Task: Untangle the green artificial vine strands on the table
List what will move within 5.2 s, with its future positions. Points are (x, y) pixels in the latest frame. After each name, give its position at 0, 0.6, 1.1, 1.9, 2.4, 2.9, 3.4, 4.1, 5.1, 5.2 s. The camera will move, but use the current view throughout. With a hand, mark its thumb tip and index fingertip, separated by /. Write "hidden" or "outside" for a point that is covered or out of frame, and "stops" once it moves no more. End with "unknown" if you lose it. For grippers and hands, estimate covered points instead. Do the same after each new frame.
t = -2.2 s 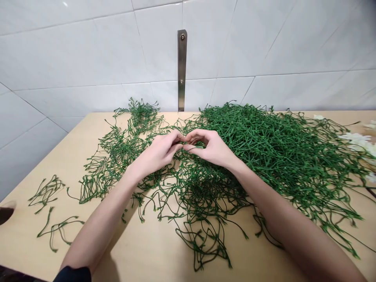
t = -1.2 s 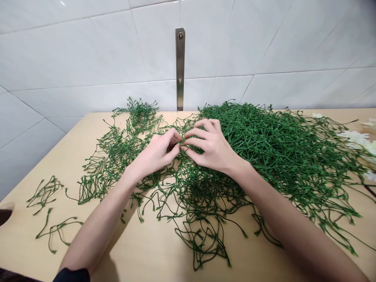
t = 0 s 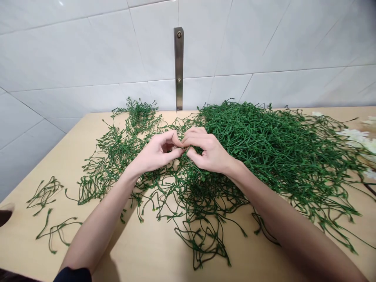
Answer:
green artificial vine strand: (183, 148) (181, 142) (183, 147) (183, 149) (187, 147) (186, 146) (180, 140) (185, 144) (149, 126) (148, 123)
left hand: (185, 152)/(178, 151) (181, 145)/(179, 144) (182, 148)/(185, 144) (177, 151)/(184, 154) (179, 149)/(188, 149) (182, 148)/(183, 154) (180, 142)/(169, 154) (184, 146)/(179, 157) (144, 103)/(156, 118) (136, 100)/(150, 115)
right hand: (190, 147)/(185, 154) (185, 147)/(183, 145) (181, 154)/(187, 155) (188, 151)/(196, 156) (191, 147)/(197, 154) (193, 147)/(190, 154) (183, 144)/(181, 143) (191, 147)/(186, 154) (179, 157)/(171, 130) (179, 149)/(172, 142)

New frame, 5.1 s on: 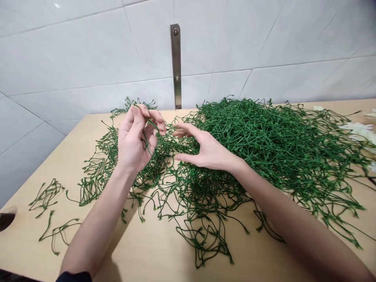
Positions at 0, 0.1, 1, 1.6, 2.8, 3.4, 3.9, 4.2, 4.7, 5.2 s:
green artificial vine strand: (147, 125) (145, 122) (170, 137) (176, 132) (181, 141) (181, 145) (182, 145) (182, 146) (184, 149) (180, 140)
left hand: (141, 101)/(153, 117) (132, 99)/(147, 114) (182, 138)/(178, 143) (167, 144)/(168, 137) (179, 146)/(180, 141) (177, 146)/(178, 146) (180, 149)/(181, 147) (182, 147)/(180, 149) (176, 150)/(183, 155) (177, 143)/(176, 148)
right hand: (178, 156)/(169, 129) (178, 148)/(171, 141) (179, 155)/(176, 118) (199, 126)/(199, 129) (188, 145)/(183, 142) (184, 148)/(184, 147) (186, 147)/(185, 150) (186, 148)/(185, 152) (186, 151)/(191, 159) (188, 146)/(183, 140)

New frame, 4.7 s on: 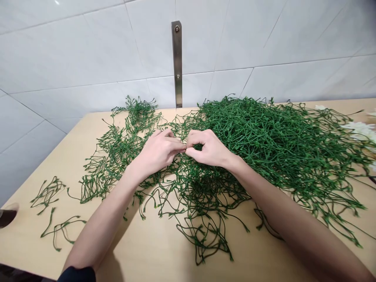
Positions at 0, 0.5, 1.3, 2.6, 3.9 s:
green artificial vine strand: (185, 147) (181, 138) stops
left hand: (177, 148)/(184, 153) (178, 141)/(176, 147) (181, 142)/(176, 153) (182, 138)/(183, 139) (181, 141)/(178, 141)
right hand: (187, 149)/(192, 157) (188, 144)/(184, 138) (186, 141)/(182, 141) (186, 145)/(185, 146) (186, 145)/(185, 140)

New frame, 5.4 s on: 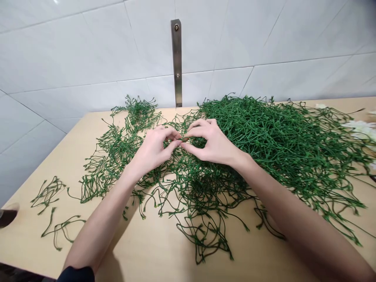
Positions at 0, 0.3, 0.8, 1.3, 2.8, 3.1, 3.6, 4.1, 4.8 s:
left hand: (179, 141)/(181, 141) (181, 143)/(182, 143) (180, 145)/(182, 147) (180, 138)/(182, 138) (175, 136)/(175, 137) (178, 139)/(179, 140) (178, 137)/(178, 138) (179, 137)/(178, 140) (180, 137)/(180, 133)
right hand: (182, 145)/(181, 143) (188, 142)/(181, 143) (193, 142)/(188, 152) (184, 143)/(186, 147) (192, 142)/(188, 139) (178, 143)/(180, 138) (186, 138)/(182, 140) (192, 137)/(184, 144) (178, 149)/(180, 143)

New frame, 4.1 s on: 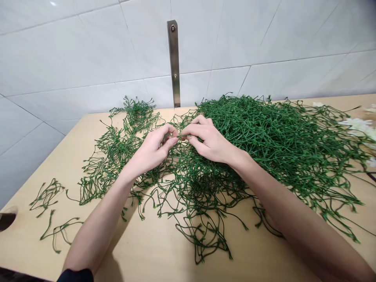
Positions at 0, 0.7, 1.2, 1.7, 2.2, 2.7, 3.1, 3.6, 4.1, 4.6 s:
green artificial vine strand: (179, 137) (177, 139) (179, 139) (179, 138) (183, 140) stops
left hand: (176, 138)/(176, 140) (178, 137)/(178, 133) (180, 140)/(176, 134) (178, 143)/(175, 143) (178, 142)/(181, 143) (180, 146)/(185, 149) (180, 145)/(184, 147) (177, 142)/(180, 144) (179, 144)/(184, 146) (178, 143)/(183, 146)
right hand: (189, 137)/(182, 144) (175, 149)/(177, 144) (184, 144)/(177, 143) (183, 145)/(181, 143) (184, 145)/(192, 152) (186, 149)/(192, 154) (184, 145)/(183, 151) (186, 143)/(187, 150) (186, 147)/(183, 153) (186, 147)/(180, 152)

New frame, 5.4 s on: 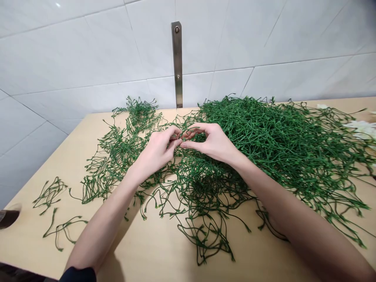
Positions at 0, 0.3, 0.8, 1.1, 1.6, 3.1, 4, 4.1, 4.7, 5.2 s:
green artificial vine strand: (182, 139) (182, 137) (185, 138) (185, 139) (176, 133) (186, 144) (179, 139) (180, 139) (181, 138) (184, 141)
left hand: (179, 141)/(181, 140) (179, 141)/(181, 141) (182, 142)/(183, 142) (181, 143)/(184, 143) (176, 136)/(177, 135) (180, 145)/(186, 147) (178, 140)/(179, 140) (178, 140)/(179, 140) (181, 142)/(180, 139) (183, 144)/(183, 142)
right hand: (181, 145)/(183, 139) (183, 143)/(182, 143) (186, 142)/(186, 148) (187, 143)/(185, 152) (193, 135)/(182, 134) (188, 147)/(188, 151) (180, 146)/(182, 140) (181, 144)/(182, 142) (183, 143)/(182, 145) (185, 144)/(186, 148)

